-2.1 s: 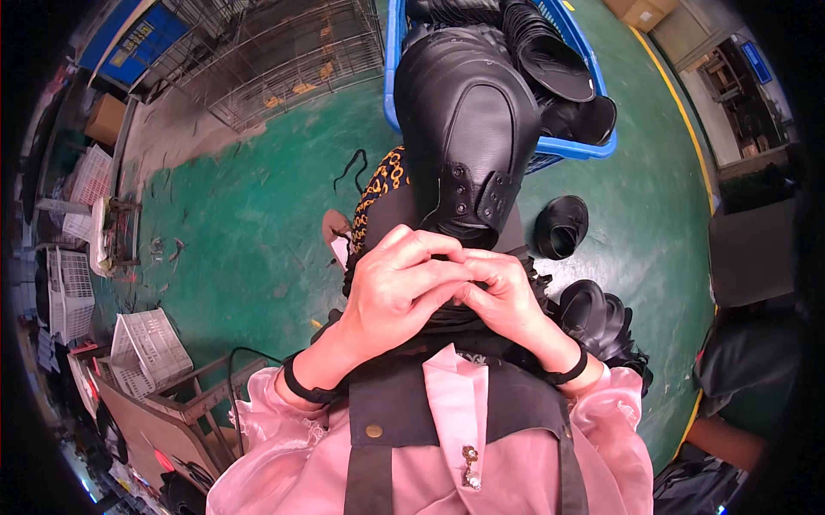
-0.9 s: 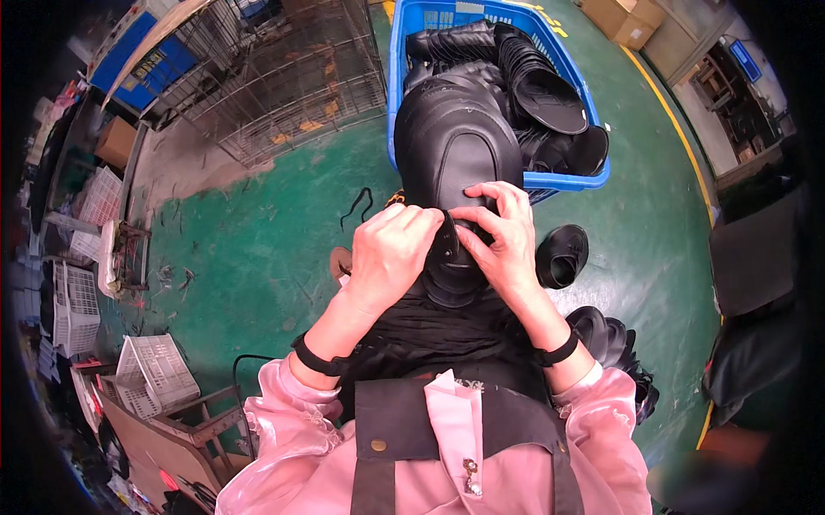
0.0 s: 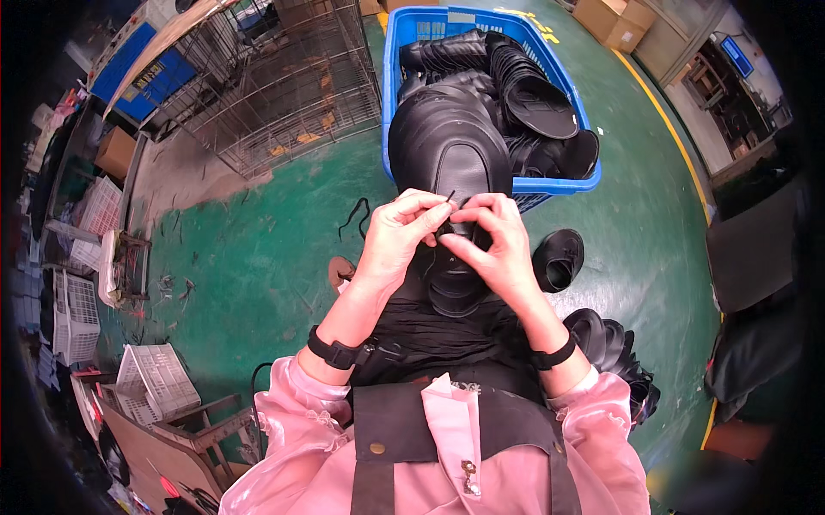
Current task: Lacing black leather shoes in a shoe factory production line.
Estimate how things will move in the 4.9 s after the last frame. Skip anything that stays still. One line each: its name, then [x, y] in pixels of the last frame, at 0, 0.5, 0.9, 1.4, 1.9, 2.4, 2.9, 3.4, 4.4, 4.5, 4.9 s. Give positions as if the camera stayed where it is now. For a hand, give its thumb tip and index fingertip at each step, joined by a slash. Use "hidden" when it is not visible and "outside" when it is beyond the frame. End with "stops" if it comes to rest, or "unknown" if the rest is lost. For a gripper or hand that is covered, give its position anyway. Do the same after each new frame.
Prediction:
black shoelace: [445, 206] [452, 200] [452, 201] [474, 231] [488, 224] [491, 233] [545, 224] [442, 241] [417, 234] [435, 236] [441, 226]
left hand: [444, 209]/[449, 207] [448, 205]/[450, 198] [448, 207]/[448, 202] [467, 226]/[467, 220] [469, 234]/[469, 230] [477, 238]/[478, 231] [440, 255]/[435, 233] [419, 246]/[419, 232] [346, 216]/[344, 198] [403, 241]/[404, 227] [473, 266]/[474, 250]
right hand: [453, 236]/[461, 220] [462, 235]/[462, 223] [461, 234]/[462, 226] [472, 265]/[500, 235] [509, 253]/[506, 254] [495, 244]/[496, 236] [638, 218]/[635, 214] [459, 251]/[459, 243] [486, 252]/[499, 255] [489, 248]/[498, 254] [489, 243]/[491, 252]

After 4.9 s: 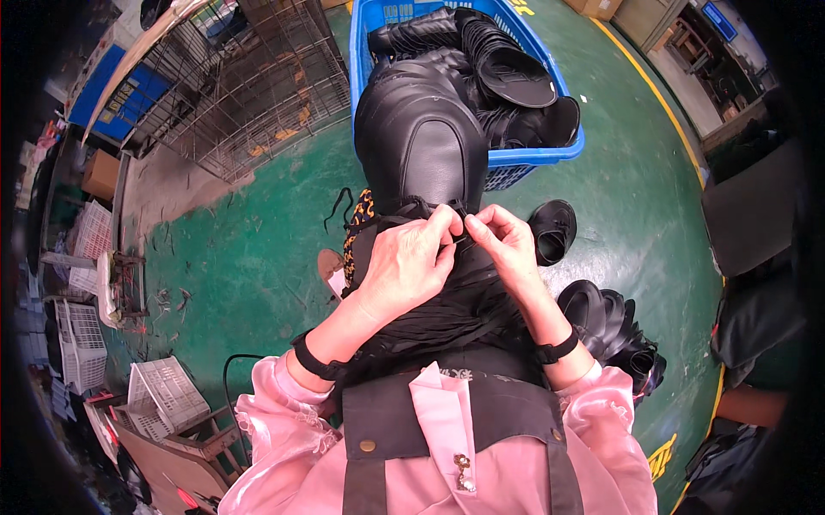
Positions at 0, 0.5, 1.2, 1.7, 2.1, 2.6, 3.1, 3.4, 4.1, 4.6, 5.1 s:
black leather shoe upper: [436, 187] [436, 189] [439, 204] [426, 196] [438, 195] [423, 198] [424, 193] [421, 193] [423, 192] [429, 201] [427, 203]
black shoelace: [412, 209] [413, 212] [451, 229] [395, 215] [362, 227] [417, 224] [452, 222] [450, 223] [495, 218] [496, 221] [429, 229]
left hand: [450, 247]/[449, 230] [447, 250]/[449, 227] [384, 241]/[380, 226] [281, 213]/[285, 194] [217, 217]/[210, 192] [376, 218]/[382, 210] [452, 236]/[453, 232] [449, 240]/[450, 234] [442, 256]/[446, 213] [427, 251]/[418, 240] [414, 249]/[413, 242]
right hand: [467, 221]/[470, 230] [472, 251]/[472, 246] [566, 227]/[568, 220] [464, 250]/[478, 230] [470, 249]/[484, 233] [474, 234]/[477, 230] [477, 232]/[475, 233] [475, 232]/[469, 225] [560, 199]/[553, 195] [585, 204]/[586, 190] [436, 254]/[445, 242]

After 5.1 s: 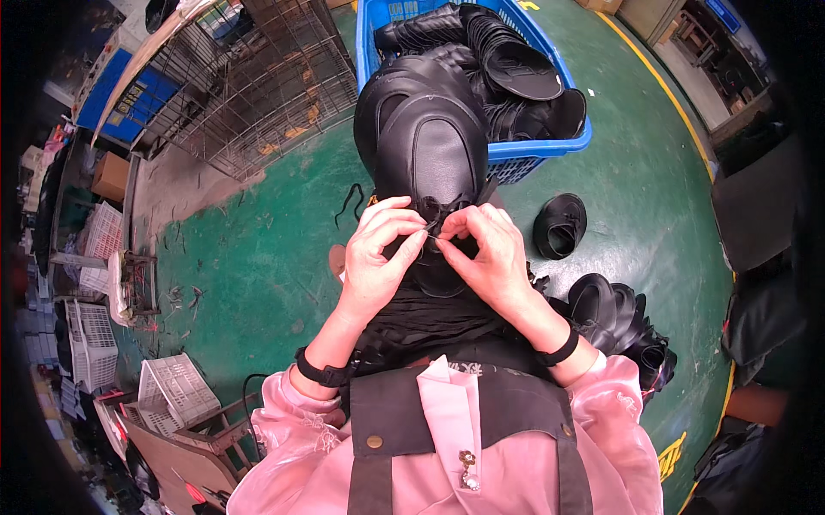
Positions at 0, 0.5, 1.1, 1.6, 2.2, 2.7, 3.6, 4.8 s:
black shoelace: [438, 219] [433, 237] [435, 236] [433, 237] [449, 226] [449, 259] [446, 232] [459, 243]
left hand: [423, 239]/[422, 232] [335, 212]/[340, 210] [278, 212]/[285, 204] [409, 208]/[426, 200] [425, 227]/[435, 215] [428, 276]/[429, 293] [436, 267]/[450, 198] [443, 323]/[477, 252]
right hand: [445, 243]/[454, 231] [473, 253]/[490, 222] [527, 210]/[497, 221] [452, 263]/[438, 243] [460, 234]/[468, 219] [497, 257]/[488, 264] [469, 227]/[472, 210] [473, 221]/[474, 206]

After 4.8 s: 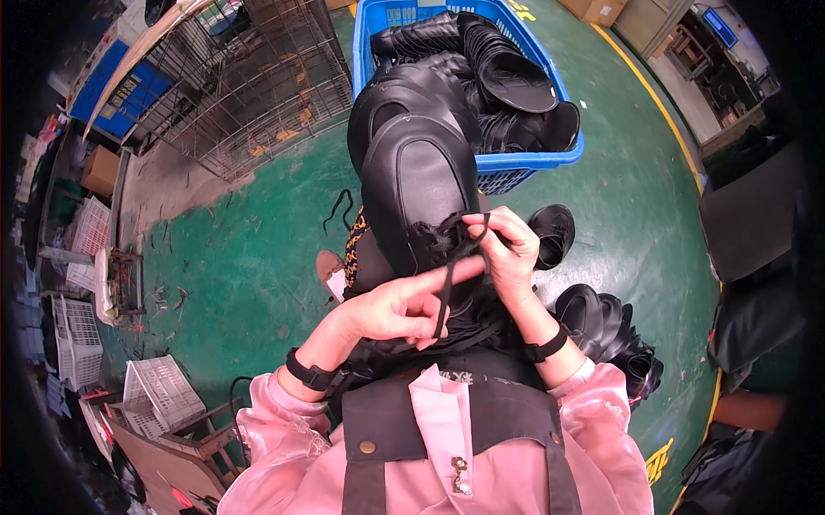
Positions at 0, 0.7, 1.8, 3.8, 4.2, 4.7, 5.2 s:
black leather shoe upper: [423, 206] [423, 206] [424, 216] [555, 233] [545, 232] stops
black shoelace: [451, 255] [444, 249] [568, 239] stops
left hand: [434, 334]/[469, 264] [435, 276]/[446, 250] [388, 262]/[392, 250] [355, 272]/[365, 265] [416, 341]/[421, 325] [406, 319]/[408, 310] [448, 327]/[463, 296]
right hand: [466, 233]/[467, 219] [454, 268]/[454, 267] [466, 278]/[474, 225] [568, 267]/[572, 264] [566, 251]/[569, 242] [498, 324]/[492, 306] [493, 317]/[495, 304]

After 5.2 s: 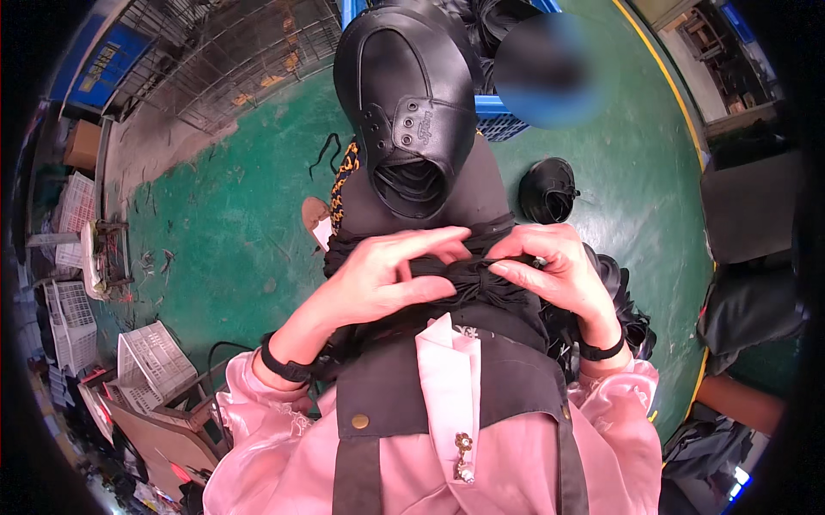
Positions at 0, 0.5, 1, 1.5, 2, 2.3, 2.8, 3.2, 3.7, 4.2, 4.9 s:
black leather shoe upper: [405, 116] [405, 116] [405, 116] [405, 116] [405, 116] [405, 116] [405, 116] [405, 116] [428, 98] [427, 99] [419, 101]
black shoelace: [480, 261] [354, 210] [331, 206] [396, 232] [309, 212] [326, 212] [365, 216] [411, 207] [219, 203] [390, 115] [388, 112]
left hand: [444, 282]/[462, 247] [214, 195]/[222, 187] [166, 190]/[173, 185] [358, 234]/[361, 224] [164, 211]/[176, 201] [206, 208]/[194, 195] [317, 178]/[312, 164] [397, 232]/[400, 194] [119, 193]/[113, 186] [376, 124]/[375, 117] [377, 124]/[377, 117]
right hand: [495, 272]/[497, 258] [522, 250]/[515, 253] [519, 238]/[503, 241] [430, 242]/[406, 177] [485, 241]/[474, 245] [484, 231]/[480, 238] [411, 231]/[431, 234] [400, 219]/[417, 226] [449, 106]/[443, 81] [441, 108]/[430, 93] [422, 119]/[413, 94]

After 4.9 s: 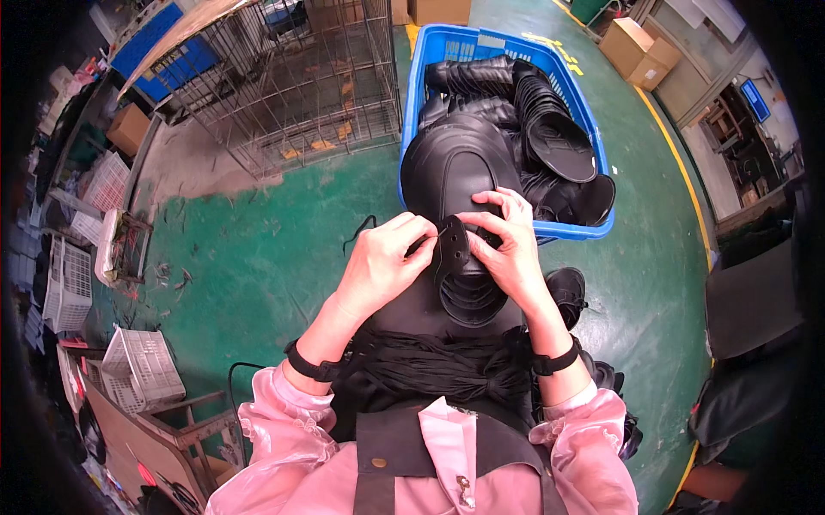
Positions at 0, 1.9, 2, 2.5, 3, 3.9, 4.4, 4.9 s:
black leather shoe upper: [467, 225] [485, 228] [484, 228] [485, 226] [481, 226] [472, 225] stops
black shoelace: [440, 233] [489, 228] [490, 228] [495, 229] [493, 230] [496, 232] [447, 238] [390, 219]
left hand: [428, 241]/[430, 235] [473, 232]/[472, 229] [475, 232]/[474, 229] [483, 231]/[481, 228] [480, 236]/[481, 228] [427, 242]/[429, 227] [435, 249]/[438, 231] [276, 196]/[284, 195]
right hand: [466, 241]/[463, 218] [521, 244]/[516, 249] [521, 244]/[516, 249] [513, 250]/[514, 255] [499, 237]/[502, 228] [592, 218]/[594, 204] [456, 245]/[461, 239] [475, 252]/[485, 227]

